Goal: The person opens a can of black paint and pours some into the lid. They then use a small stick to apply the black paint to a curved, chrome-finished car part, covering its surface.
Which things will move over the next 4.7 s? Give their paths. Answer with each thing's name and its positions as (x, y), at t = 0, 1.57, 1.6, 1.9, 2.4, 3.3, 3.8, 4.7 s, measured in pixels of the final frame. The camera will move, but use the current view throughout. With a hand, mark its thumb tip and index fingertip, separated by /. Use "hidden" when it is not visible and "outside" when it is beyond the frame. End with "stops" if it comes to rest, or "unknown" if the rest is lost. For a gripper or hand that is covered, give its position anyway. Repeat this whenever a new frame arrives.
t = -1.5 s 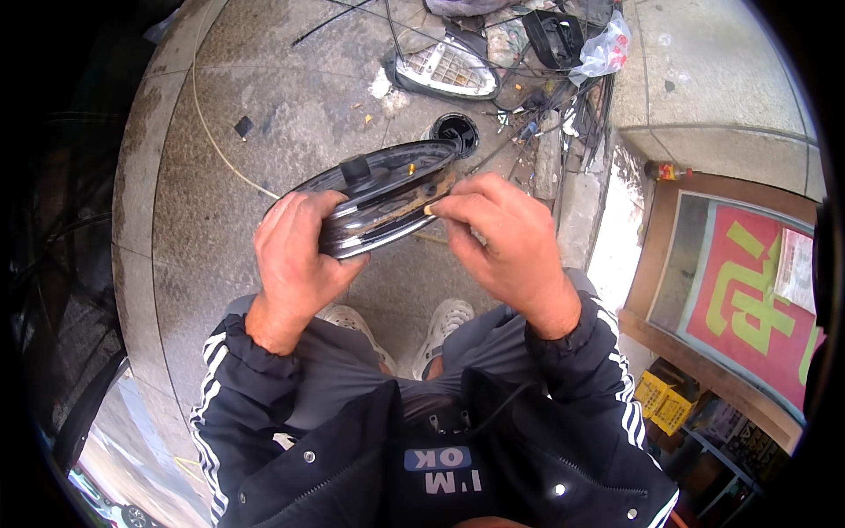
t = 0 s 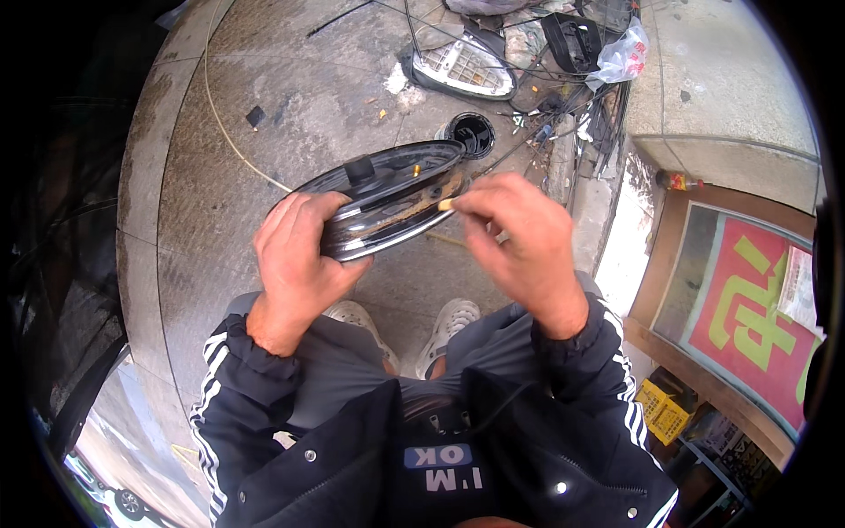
black metal wheel rim: (374, 202) (330, 192) (327, 191) (324, 204) (337, 185) (363, 203) stops
small yellow applicator stick: (445, 205) (459, 190) (457, 190) (444, 180) (492, 167) (465, 210) (481, 199) (491, 185)
left hand: (353, 240)/(341, 199) (262, 235)/(209, 199) (261, 238)/(205, 202) (255, 248)/(202, 217) (270, 231)/(219, 197) (302, 240)/(247, 200) (304, 240)/(252, 201) (294, 242)/(240, 208)
right hand: (468, 220)/(465, 204) (462, 191)/(463, 187) (459, 190)/(461, 186) (448, 190)/(447, 186) (495, 172)/(496, 168) (491, 221)/(490, 204) (507, 208)/(507, 194) (513, 195)/(507, 179)

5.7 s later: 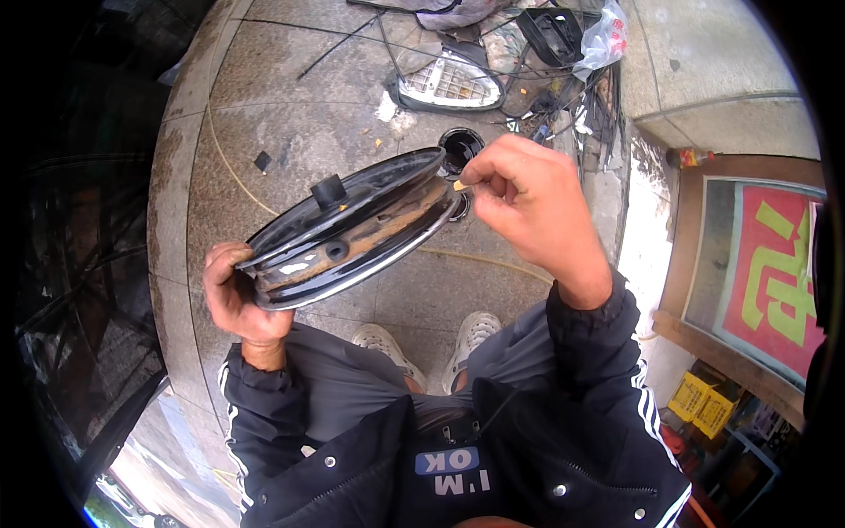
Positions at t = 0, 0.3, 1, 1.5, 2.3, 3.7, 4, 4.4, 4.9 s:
black metal wheel rim: (349, 230) (351, 229) (348, 234) (355, 232) (351, 224) (351, 225) (347, 229) (324, 221) (357, 207)
small yellow applicator stick: (459, 185) (388, 252) (456, 187) (401, 241) (437, 196) (449, 200) (458, 173) (449, 192) (440, 205)
left hand: (290, 278)/(240, 251) (299, 271)/(251, 243) (290, 284)/(240, 258) (306, 276)/(254, 248) (295, 268)/(248, 245) (293, 274)/(244, 247) (283, 283)/(234, 254) (286, 246)/(263, 224) (327, 231)/(307, 212)
right hand: (483, 191)/(472, 178) (423, 262)/(412, 248) (484, 192)/(474, 177) (439, 241)/(424, 227) (464, 200)/(456, 189) (476, 205)/(465, 193) (477, 180)/(471, 165) (459, 198)/(457, 190) (445, 206)/(445, 203)

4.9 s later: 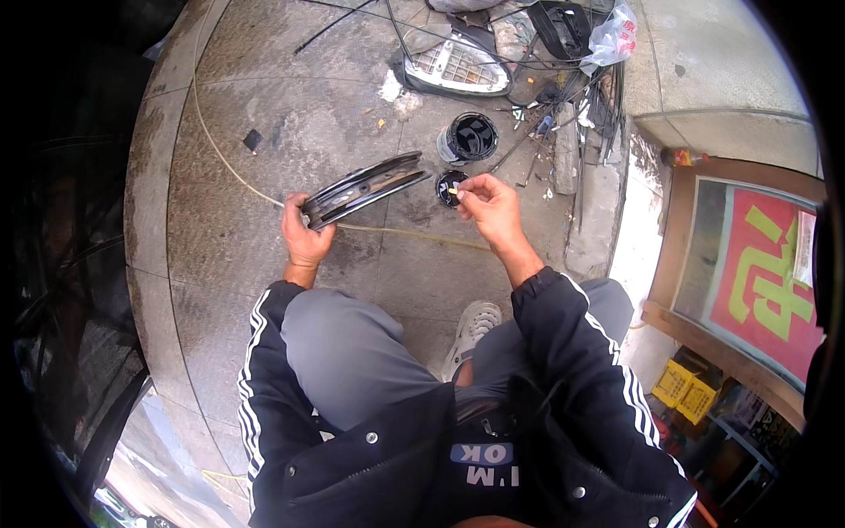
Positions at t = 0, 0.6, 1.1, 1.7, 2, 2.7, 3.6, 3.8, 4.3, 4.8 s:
black metal wheel rim: (363, 190) (343, 200) (340, 203) (341, 201) (343, 201) (357, 214) (395, 208) (405, 208) (408, 213) (425, 202)
small yellow applicator stick: (454, 191) (391, 193) (376, 196) (477, 187) (461, 191) (481, 183) (469, 166) (496, 159) (497, 166) (531, 149)
left hand: (329, 216)/(308, 195) (307, 240)/(284, 190) (307, 242)/(284, 186) (303, 243)/(284, 191) (304, 239)/(288, 198) (315, 255)/(302, 212) (352, 257)/(324, 205) (355, 263)/(327, 210) (366, 261)/(339, 210) (358, 266)/(327, 211)
right hand: (460, 193)/(459, 189) (398, 192)/(399, 186) (385, 196)/(385, 189) (482, 186)/(483, 181) (460, 190)/(463, 186) (488, 185)/(490, 181) (485, 168)/(485, 162) (509, 157)/(512, 157) (507, 169)/(517, 166) (539, 148)/(539, 142)

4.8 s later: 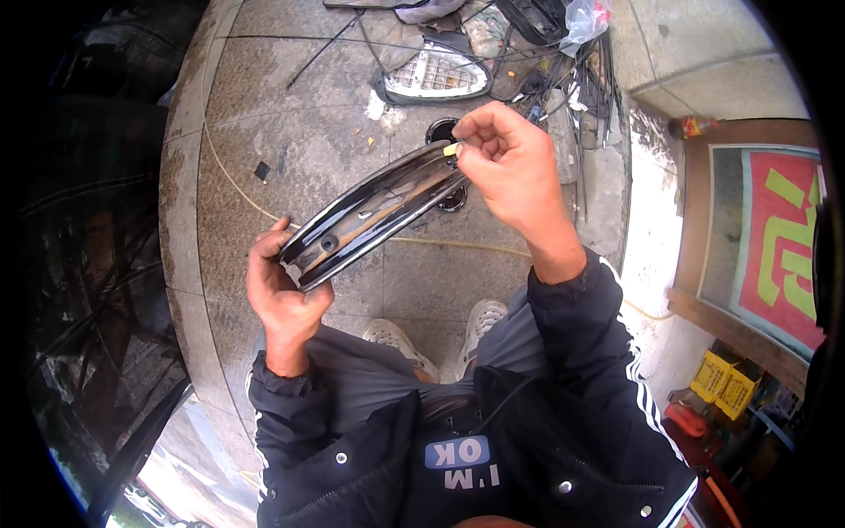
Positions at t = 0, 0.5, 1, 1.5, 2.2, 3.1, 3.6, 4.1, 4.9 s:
black metal wheel rim: (372, 215) (361, 225) (356, 232) (363, 232) (364, 233) (358, 234) (363, 224) stops
small yellow applicator stick: (452, 149) (395, 185) (401, 185) (429, 168) (416, 180) (390, 196) (429, 161) (425, 171) (429, 166)
right hand: (459, 147)/(460, 141) (422, 198)/(415, 183) (428, 190)/(417, 177) (448, 172)/(440, 160) (444, 184)/(431, 172) (421, 201)/(407, 190) (456, 168)/(445, 158) (448, 181)/(442, 170) (453, 174)/(447, 161)

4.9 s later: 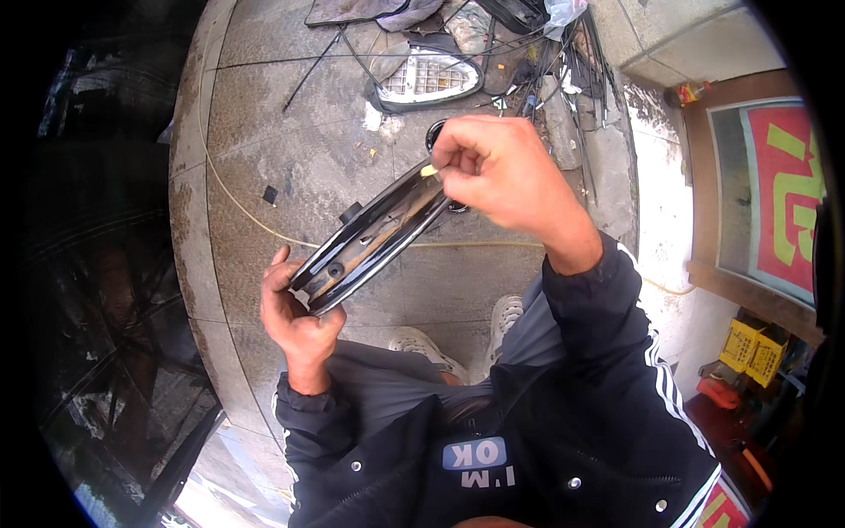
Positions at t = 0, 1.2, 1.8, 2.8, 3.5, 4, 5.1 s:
black metal wheel rim: (371, 238) (356, 244) (371, 230) (359, 213) (352, 216) (350, 222) (187, 259)
small yellow applicator stick: (429, 170) (398, 201) (435, 155) (460, 191) (459, 185) (477, 180) (156, 356)
left hand: (332, 295)/(299, 267) (322, 291)/(290, 262) (338, 305)/(279, 271) (333, 245)/(319, 221) (340, 246)/(310, 249) (346, 227)/(331, 225) (194, 266)/(196, 237)
right hand: (453, 176)/(446, 164) (417, 204)/(413, 192) (447, 158)/(442, 153) (462, 192)/(462, 189) (458, 184)/(460, 183) (476, 180)/(474, 179) (203, 329)/(151, 349)

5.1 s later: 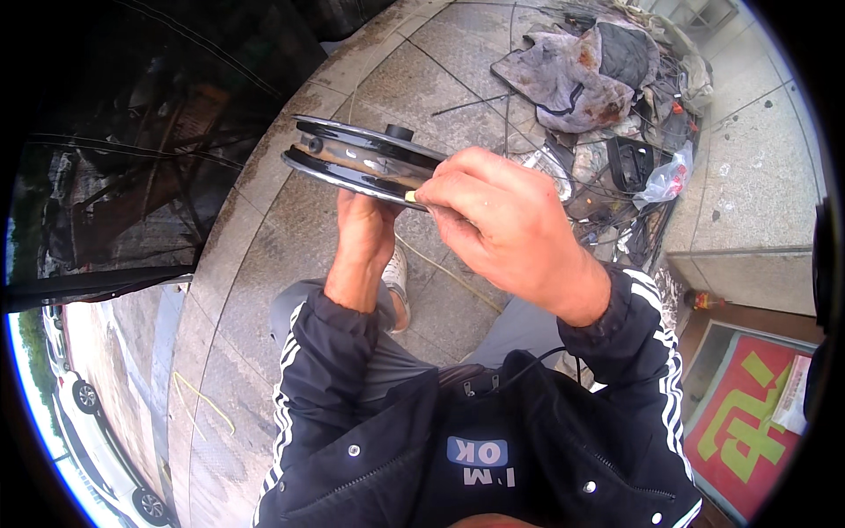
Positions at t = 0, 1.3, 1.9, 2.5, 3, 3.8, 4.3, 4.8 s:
black metal wheel rim: (370, 161) (401, 182) (386, 174) (403, 176) (406, 180) (399, 169) stops
small yellow applicator stick: (412, 197) (485, 236) (413, 222) (486, 230) (512, 231) (468, 213) (514, 203) (511, 206)
left hand: (374, 169)/(380, 154) (387, 191)/(397, 166) (393, 188)/(409, 168) (390, 186)/(399, 157) (396, 192)/(401, 162) (391, 178)/(390, 149) (386, 172)/(395, 147) (383, 171)/(393, 147)
right hand: (448, 210)/(435, 195) (507, 255)/(508, 248) (461, 250)/(442, 230) (513, 252)/(512, 242) (532, 253)/(528, 236) (505, 236)/(495, 217) (527, 229)/(529, 210) (525, 231)/(529, 215)

